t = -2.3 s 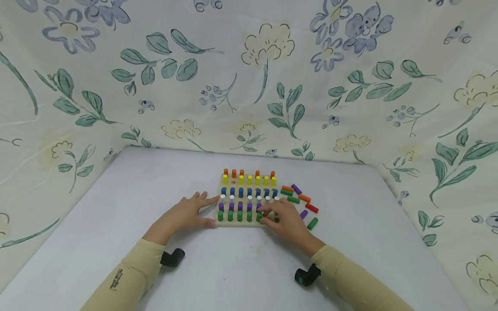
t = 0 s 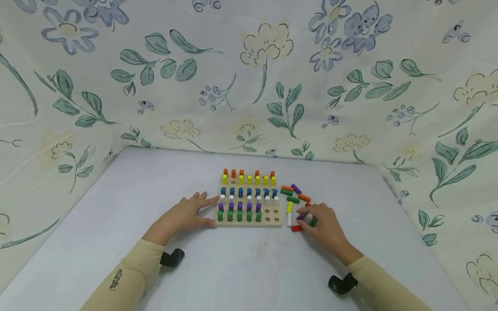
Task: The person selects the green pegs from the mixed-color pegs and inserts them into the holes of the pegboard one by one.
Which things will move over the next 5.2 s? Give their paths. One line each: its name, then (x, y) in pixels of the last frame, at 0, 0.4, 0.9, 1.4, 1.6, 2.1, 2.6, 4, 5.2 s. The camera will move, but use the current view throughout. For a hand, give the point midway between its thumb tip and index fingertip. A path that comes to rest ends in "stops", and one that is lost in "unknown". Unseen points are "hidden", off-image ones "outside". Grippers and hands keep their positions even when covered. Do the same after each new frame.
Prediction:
green peg: (313, 222) (313, 222) (313, 222) (312, 221) (311, 220) (309, 221) (311, 219) (308, 217) (292, 216)
right hand: (284, 217) (290, 217) (297, 217) (296, 214) (295, 212) (297, 210) (296, 213) (291, 215) (279, 213)

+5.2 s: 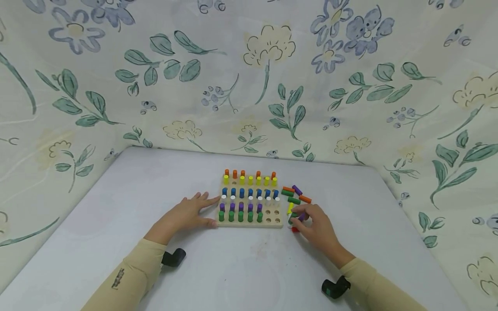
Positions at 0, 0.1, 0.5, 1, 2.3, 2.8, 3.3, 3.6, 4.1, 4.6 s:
green peg: (293, 218) (293, 218) (288, 217) (283, 215) (270, 216) stops
right hand: (279, 215) (279, 215) (274, 215) (268, 213) (256, 214) (255, 214) (259, 214) (260, 214) (264, 213) (267, 209)

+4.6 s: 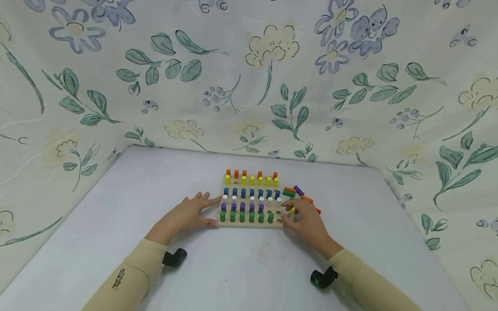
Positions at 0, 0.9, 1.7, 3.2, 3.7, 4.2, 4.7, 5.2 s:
right hand: (269, 210) (277, 202) (276, 197) stops

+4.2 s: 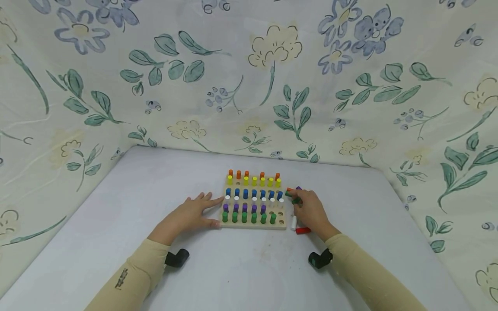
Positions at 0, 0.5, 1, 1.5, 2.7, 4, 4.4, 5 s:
green peg: (297, 200) (296, 201) (296, 200) (295, 200) (293, 204) (287, 209) (284, 214) (283, 217)
right hand: (278, 199) (276, 197) (276, 196) (279, 200) (279, 202) (273, 208) (270, 211) (269, 214)

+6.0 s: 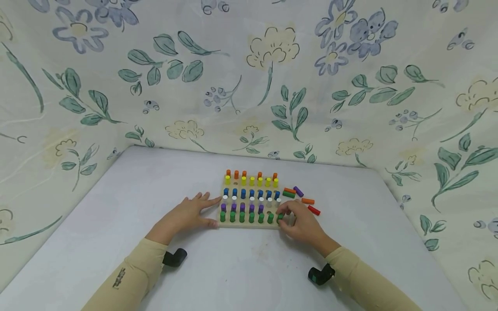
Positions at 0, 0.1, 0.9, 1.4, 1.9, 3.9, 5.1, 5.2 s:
right hand: (265, 216) (266, 214) (273, 207) (275, 204) (276, 201) (272, 195) (277, 197) (277, 197)

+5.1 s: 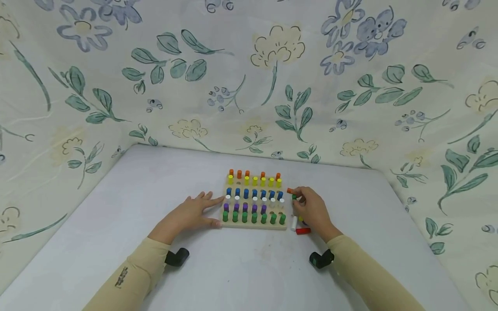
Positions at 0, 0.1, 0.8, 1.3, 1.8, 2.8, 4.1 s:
green peg: (296, 198) (296, 197) (297, 199) (296, 201) (295, 202) (287, 208) (282, 210)
right hand: (280, 197) (280, 197) (282, 199) (282, 200) (281, 201) (274, 205) (271, 208)

